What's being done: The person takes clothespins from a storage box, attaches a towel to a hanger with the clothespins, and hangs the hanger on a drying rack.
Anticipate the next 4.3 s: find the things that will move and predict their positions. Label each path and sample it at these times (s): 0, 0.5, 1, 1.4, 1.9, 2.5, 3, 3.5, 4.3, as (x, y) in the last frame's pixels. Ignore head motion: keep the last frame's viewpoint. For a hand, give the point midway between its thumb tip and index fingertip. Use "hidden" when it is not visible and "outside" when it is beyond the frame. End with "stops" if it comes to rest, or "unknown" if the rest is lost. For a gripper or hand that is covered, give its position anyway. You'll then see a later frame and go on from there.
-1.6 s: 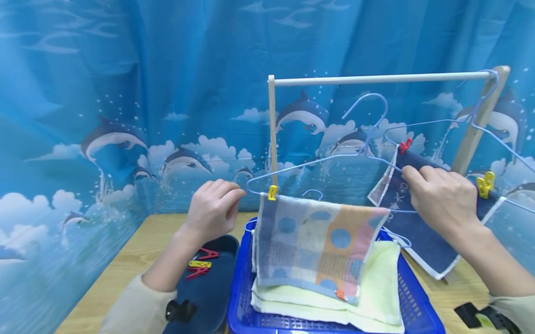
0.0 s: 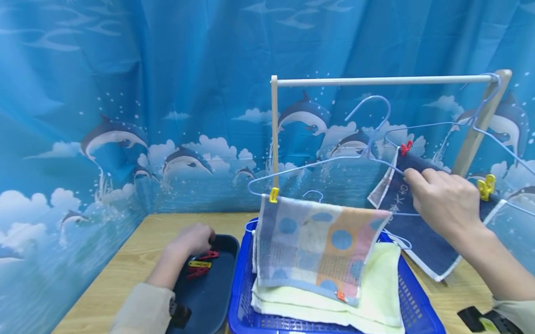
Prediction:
red clothespin: (210, 254) (210, 254) hidden hidden hidden hidden hidden hidden (219, 228)
left hand: (210, 245) (208, 255) (208, 259) (208, 260) (208, 258) (209, 255) (212, 250) (214, 243) (212, 232)

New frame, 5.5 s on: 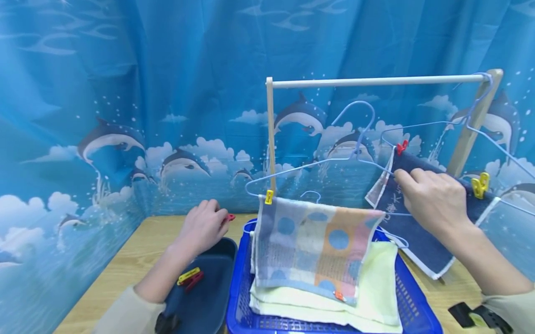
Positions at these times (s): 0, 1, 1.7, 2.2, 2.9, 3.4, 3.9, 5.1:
polka-dot towel: (313, 248) (314, 248) (314, 249) (314, 252) (315, 256) (315, 254) (316, 255) (313, 231)
red clothespin: (230, 218) (250, 228) (287, 221) (316, 225) (328, 221) (340, 209) hidden hidden
left hand: (224, 223) (257, 228) (290, 228) (315, 229) (328, 221) (345, 205) (366, 208) (381, 215)

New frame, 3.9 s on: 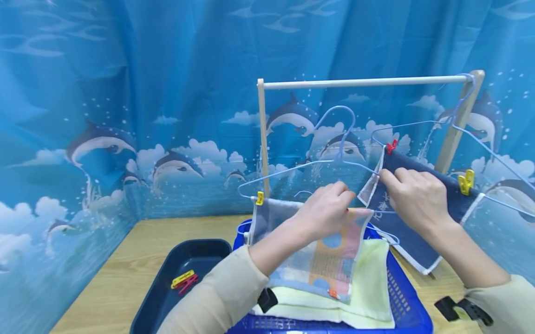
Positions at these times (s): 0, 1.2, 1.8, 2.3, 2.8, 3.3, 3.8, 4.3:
light blue wire hanger: (340, 161) (342, 160) (342, 161) (342, 159) (345, 155) (353, 151) (362, 145) (380, 141)
polka-dot towel: (309, 254) (306, 230) (305, 226) (305, 225) (303, 225) (311, 259) (317, 243) (332, 239)
yellow clothespin: (260, 198) (262, 192) (262, 194) (261, 192) (262, 189) (266, 183) (273, 177) (286, 176)
red clothespin: hidden hidden hidden hidden hidden (370, 203) (381, 200) (399, 199)
left hand: (357, 206) (372, 213) (371, 213) (370, 212) (371, 212) (348, 217) (290, 202) (255, 193)
right hand: (389, 177) (392, 180) (392, 180) (391, 179) (394, 176) (398, 172) (409, 167) (433, 163)

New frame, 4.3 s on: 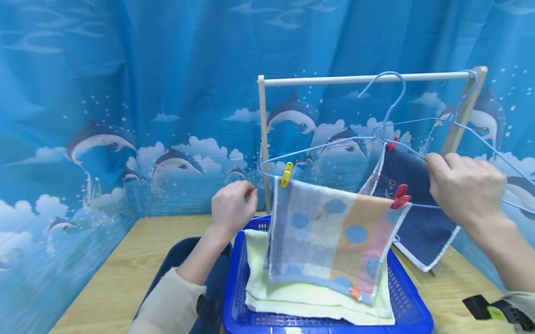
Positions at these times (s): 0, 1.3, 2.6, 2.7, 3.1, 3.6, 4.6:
light blue wire hanger: (381, 138) (419, 113) hidden hidden (434, 112) (435, 115) (438, 118)
polka-dot towel: (333, 237) (360, 220) hidden hidden (390, 203) (393, 202) (400, 198)
yellow clothespin: (287, 174) (319, 147) hidden hidden (359, 140) (364, 143) (372, 144)
red clothespin: (400, 197) (434, 177) hidden hidden (451, 167) (453, 169) (458, 171)
left hand: (256, 191) (270, 179) stops
right hand: (435, 160) (481, 144) unknown

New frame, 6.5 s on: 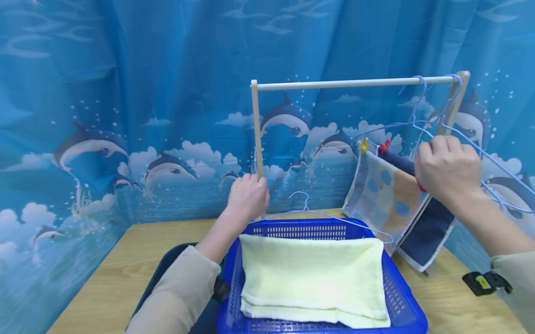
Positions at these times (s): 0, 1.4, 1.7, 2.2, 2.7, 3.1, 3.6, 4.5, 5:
polka-dot towel: (386, 198) (385, 186) stops
light blue wire hanger: (306, 210) (306, 210) (306, 210) (307, 209) (310, 206) (310, 199) (310, 195) (308, 194) (314, 183)
pale yellow towel: (314, 278) (314, 278) (314, 278) (315, 280) (316, 280) (315, 280) (316, 279) (316, 277) (314, 266)
left hand: (265, 188) (235, 271) (235, 273) stops
right hand: (429, 154) (342, 214) (350, 219) (353, 224) (359, 222) (358, 222) (359, 220) (366, 213) (375, 203)

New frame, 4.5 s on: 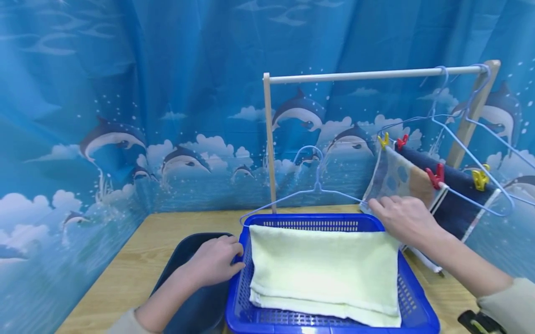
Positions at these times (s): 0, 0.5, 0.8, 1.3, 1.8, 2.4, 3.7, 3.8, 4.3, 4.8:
light blue wire hanger: (318, 189) (325, 178) (333, 172) (341, 166) stops
pale yellow towel: (324, 273) (321, 261) (323, 252) (324, 245) stops
left hand: (242, 264) (240, 265) (236, 260) (213, 236) (200, 239) (200, 249) (198, 266) unknown
right hand: (379, 210) (388, 200) (394, 199) (401, 200) stops

